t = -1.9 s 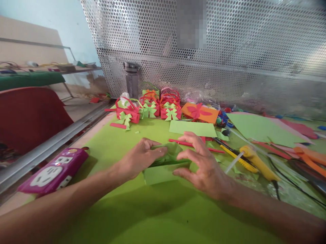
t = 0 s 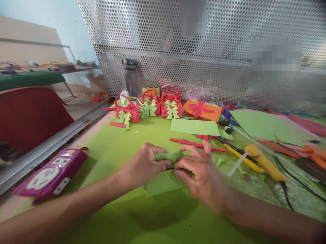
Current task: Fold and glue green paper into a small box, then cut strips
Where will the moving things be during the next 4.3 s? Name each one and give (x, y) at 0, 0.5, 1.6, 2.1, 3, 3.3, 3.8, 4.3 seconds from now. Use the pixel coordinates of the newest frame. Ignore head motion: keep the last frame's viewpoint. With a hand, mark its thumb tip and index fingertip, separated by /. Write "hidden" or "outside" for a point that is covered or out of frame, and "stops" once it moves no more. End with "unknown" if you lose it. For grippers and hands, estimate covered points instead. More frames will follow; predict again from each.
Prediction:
folded green paper: (164, 176) (169, 164) (171, 160) (165, 150) (165, 153) (165, 153) (164, 152) (165, 157)
left hand: (172, 164)/(167, 170) (172, 171)/(171, 170) (166, 159)/(172, 161) (156, 151)/(166, 150) (156, 155)/(165, 154) (154, 154)/(165, 153) (154, 153)/(166, 153) (159, 157)/(169, 153)
right hand: (176, 170)/(178, 178) (175, 165)/(178, 163) (181, 162)/(185, 161) (188, 159)/(193, 155) (190, 156)/(191, 154) (187, 155)/(192, 154) (188, 158)/(195, 144) (185, 158)/(186, 153)

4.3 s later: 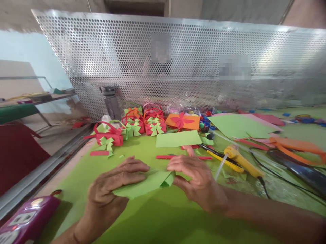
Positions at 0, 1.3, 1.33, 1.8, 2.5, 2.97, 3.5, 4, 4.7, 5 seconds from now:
folded green paper: (146, 183) (153, 181) (154, 182) (156, 179) (160, 173) (158, 178) (155, 184) (154, 178) (156, 182) (151, 179)
left hand: (141, 184)/(148, 179) (149, 181)/(155, 184) (150, 181)/(155, 185) (149, 183)/(153, 183) (153, 185)/(156, 184) (151, 186)/(155, 185) (155, 186)/(155, 187) (147, 180)/(151, 179) (150, 191)/(159, 194) (143, 190)/(154, 193)
right hand: (167, 179)/(167, 174) (159, 183)/(161, 184) (158, 184)/(160, 184) (161, 179)/(162, 180) (169, 171)/(168, 170) (164, 177)/(165, 178) (156, 188)/(164, 195) (169, 176)/(169, 182) (165, 183)/(162, 189) (160, 191)/(161, 169)

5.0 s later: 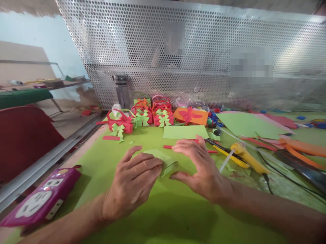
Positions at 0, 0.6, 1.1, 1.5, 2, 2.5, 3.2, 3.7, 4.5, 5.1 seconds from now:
folded green paper: (163, 161) (168, 167) (168, 171) (168, 171) (168, 166) (165, 156) (166, 156) (166, 164) (166, 169) (165, 170)
left hand: (156, 169)/(166, 173) (161, 170)/(169, 175) (162, 172)/(170, 178) (164, 172)/(170, 183) (166, 173)/(170, 181) (160, 162)/(159, 163) (156, 155)/(155, 162) (161, 161)/(163, 160) (152, 158)/(155, 159) (157, 159)/(156, 154)
right hand: (170, 173)/(172, 154) (173, 170)/(171, 169) (175, 169)/(172, 173) (172, 169)/(170, 176) (172, 171)/(171, 177) (179, 157)/(181, 156) (176, 155)/(177, 157) (175, 158)/(179, 165) (184, 161)/(175, 165) (173, 161)/(176, 163)

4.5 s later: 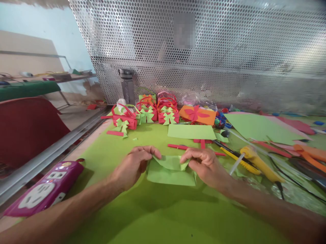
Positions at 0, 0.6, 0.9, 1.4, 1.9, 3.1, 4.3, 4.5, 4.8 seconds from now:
folded green paper: (171, 169) (170, 170) (171, 171) (170, 177) (174, 184) (166, 180) (174, 184) stops
left hand: (156, 157)/(159, 158) (162, 158)/(161, 152) (164, 162)/(164, 157) (164, 165)/(164, 164) (166, 182)/(167, 178) (170, 199)/(174, 189) (169, 197)/(172, 192) stops
right hand: (191, 162)/(180, 166) (179, 162)/(181, 164) (181, 161)/(179, 159) (180, 165)/(174, 167) (179, 171)/(174, 176) (182, 194)/(173, 187) (193, 161)/(197, 170) (196, 174)/(198, 183) (194, 178)/(194, 185)

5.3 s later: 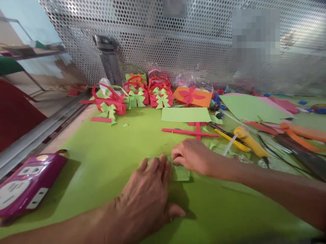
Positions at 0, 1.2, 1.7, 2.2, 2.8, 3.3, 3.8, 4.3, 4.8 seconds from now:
folded green paper: (171, 169) (160, 170) (161, 169) (166, 174) (159, 173) (157, 171) (157, 170) (165, 175) (161, 171)
left hand: (185, 213)/(169, 165) (182, 214)/(159, 168) (184, 216)/(159, 173) (166, 167)/(159, 176) (168, 163)/(154, 165) (145, 153)/(141, 154) (142, 154)/(137, 154) (172, 178)/(166, 159) (163, 217)/(161, 170)
right hand: (176, 160)/(177, 164) (178, 157)/(184, 160) (176, 156)/(180, 156) (166, 190)/(171, 171) (164, 199)/(170, 174) (164, 199)/(167, 172) (164, 200)/(168, 174) (164, 194)/(168, 169) (171, 199)/(173, 172)

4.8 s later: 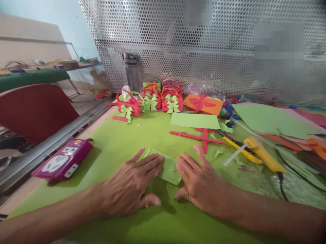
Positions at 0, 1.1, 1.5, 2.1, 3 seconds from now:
folded green paper: (165, 167) (165, 167) (166, 167) (163, 164) (163, 149)
left hand: (162, 207)/(165, 166) (167, 208)/(162, 168) (172, 209)/(168, 169) (172, 193)/(169, 182) (160, 148)/(162, 143)
right hand: (171, 195)/(176, 171) (172, 192)/(179, 172) (175, 186)/(182, 173) (179, 167)/(185, 165) (181, 144)/(186, 155)

